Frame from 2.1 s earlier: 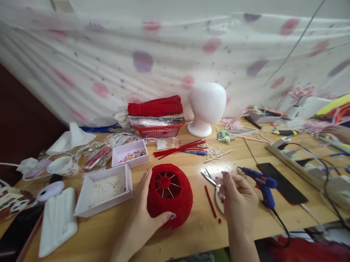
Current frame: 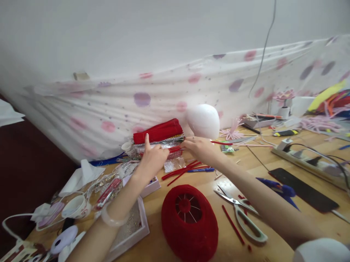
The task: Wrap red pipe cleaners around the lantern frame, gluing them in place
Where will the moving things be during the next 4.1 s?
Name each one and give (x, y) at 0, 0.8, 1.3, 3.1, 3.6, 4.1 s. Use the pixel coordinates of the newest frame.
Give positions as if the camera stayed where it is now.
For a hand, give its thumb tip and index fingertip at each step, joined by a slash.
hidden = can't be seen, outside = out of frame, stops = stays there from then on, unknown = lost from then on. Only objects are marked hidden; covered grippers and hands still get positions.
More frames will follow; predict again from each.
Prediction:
long red pipe cleaner: (196, 145) (209, 158) (190, 153) (200, 159) (204, 168) (194, 190)
left hand: (163, 153)/(165, 156) (175, 163)/(184, 163) (163, 165)/(160, 159) (183, 171)/(181, 162) (157, 168)/(161, 155) (213, 174)/(205, 186)
right hand: (182, 151)/(182, 148) (195, 162)/(194, 157) (210, 148)/(204, 135) (195, 160)/(186, 153) (209, 171)/(206, 173) unknown

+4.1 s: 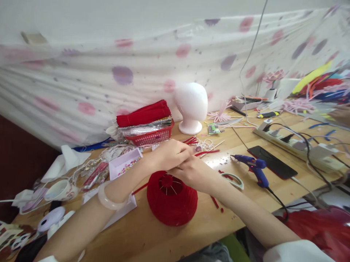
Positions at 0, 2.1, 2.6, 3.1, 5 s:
long red pipe cleaner: (175, 167) (169, 185) (214, 187) (213, 198) (183, 233)
left hand: (194, 151)/(187, 163) (142, 190)/(143, 185) unknown

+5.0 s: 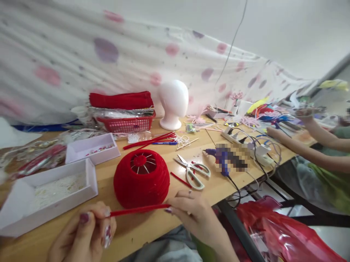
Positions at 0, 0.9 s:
long red pipe cleaner: (150, 208) (166, 206)
right hand: (169, 209)/(162, 213) (163, 207)/(157, 204)

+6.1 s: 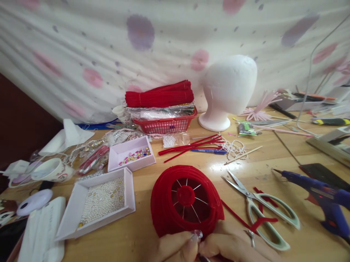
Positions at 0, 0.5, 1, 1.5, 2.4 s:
long red pipe cleaner: hidden hidden (214, 245) (214, 248) (198, 226)

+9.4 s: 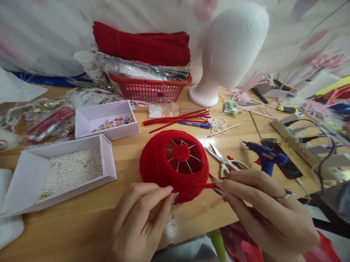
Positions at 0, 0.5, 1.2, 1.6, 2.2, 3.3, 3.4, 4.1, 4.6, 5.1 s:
long red pipe cleaner: (202, 186) (191, 173) (193, 175) (189, 175) (191, 174) (203, 176) (200, 175) (189, 175) stops
left hand: (165, 193)/(172, 189) (165, 190)/(171, 176) (170, 195)/(182, 180) (179, 187)/(169, 163) (173, 187)/(173, 171) (212, 129)/(205, 149) (200, 131)/(193, 148) (171, 172)/(155, 185) (137, 132)/(131, 125) (131, 142)/(113, 134)
right hand: (226, 186)/(216, 188) (199, 175)/(195, 175) (195, 176)/(198, 190) (194, 177)/(197, 190) (205, 175)/(196, 174) (207, 177)/(194, 178) (207, 176)/(194, 178) (208, 175)/(195, 174) (208, 177)/(196, 176) (206, 179)/(195, 174)

